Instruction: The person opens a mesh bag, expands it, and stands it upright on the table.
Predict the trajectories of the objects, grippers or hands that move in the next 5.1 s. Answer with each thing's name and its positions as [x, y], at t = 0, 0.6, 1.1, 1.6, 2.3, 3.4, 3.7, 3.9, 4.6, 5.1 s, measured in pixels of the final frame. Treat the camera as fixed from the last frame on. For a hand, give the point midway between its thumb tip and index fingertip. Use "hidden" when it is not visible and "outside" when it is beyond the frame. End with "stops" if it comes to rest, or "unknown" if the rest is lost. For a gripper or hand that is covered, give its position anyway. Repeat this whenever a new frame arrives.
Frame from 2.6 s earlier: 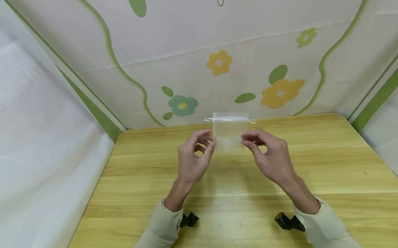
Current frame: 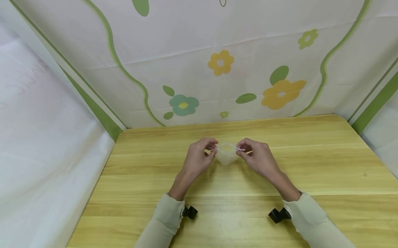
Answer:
left hand: [218, 148] [218, 149] [217, 147] [219, 148] [224, 154] [221, 151] [221, 150] [223, 150] [223, 150] [225, 156]
right hand: [238, 152] [239, 148] [237, 149] [237, 150] [232, 150] [232, 162] [231, 163] [230, 160] [231, 155] [230, 154]

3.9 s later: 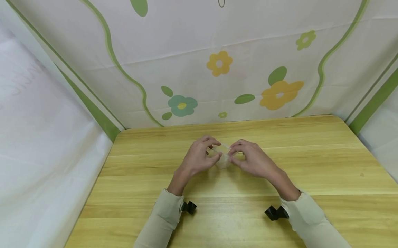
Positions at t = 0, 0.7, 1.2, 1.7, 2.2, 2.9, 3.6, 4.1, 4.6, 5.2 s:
right hand: [229, 161] [229, 155] [229, 155] [230, 156] [232, 152] [230, 153] [235, 156] [235, 156] [238, 155] [233, 156]

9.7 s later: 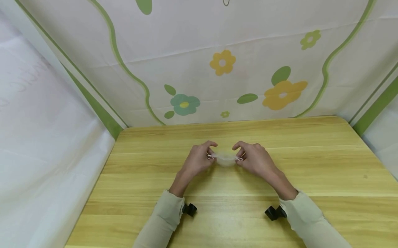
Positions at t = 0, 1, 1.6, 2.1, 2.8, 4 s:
left hand: [217, 153] [217, 147] [214, 145] [214, 144] [220, 148] [219, 151]
right hand: [236, 156] [236, 150] [237, 146] [237, 145] [231, 150] [235, 155]

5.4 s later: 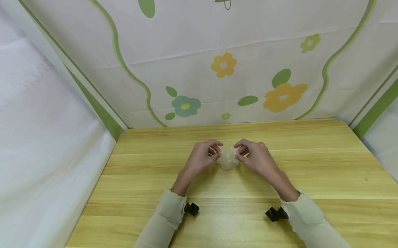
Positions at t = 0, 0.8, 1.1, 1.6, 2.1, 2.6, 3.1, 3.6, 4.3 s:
left hand: [222, 151] [221, 148] [222, 151] [224, 156] [222, 152] [223, 152] [222, 156] [224, 165] [221, 156]
right hand: [237, 154] [237, 151] [238, 152] [239, 157] [240, 154] [237, 153] [237, 157] [234, 156] [235, 168]

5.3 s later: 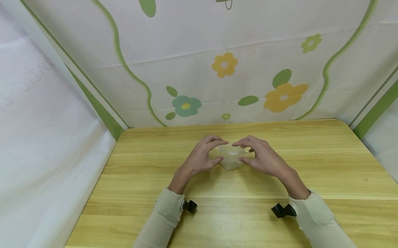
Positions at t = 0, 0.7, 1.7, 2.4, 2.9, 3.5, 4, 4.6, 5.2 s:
small white mesh drawstring bag: [231, 156] [231, 153] [228, 155] [231, 157] [229, 152] [230, 150] [232, 147] [234, 147] [230, 145]
left hand: [226, 152] [224, 147] [220, 144] [224, 149] stops
right hand: [238, 153] [241, 146] [237, 155] [239, 160] [237, 156] [234, 155] [234, 152] [235, 149] [238, 145]

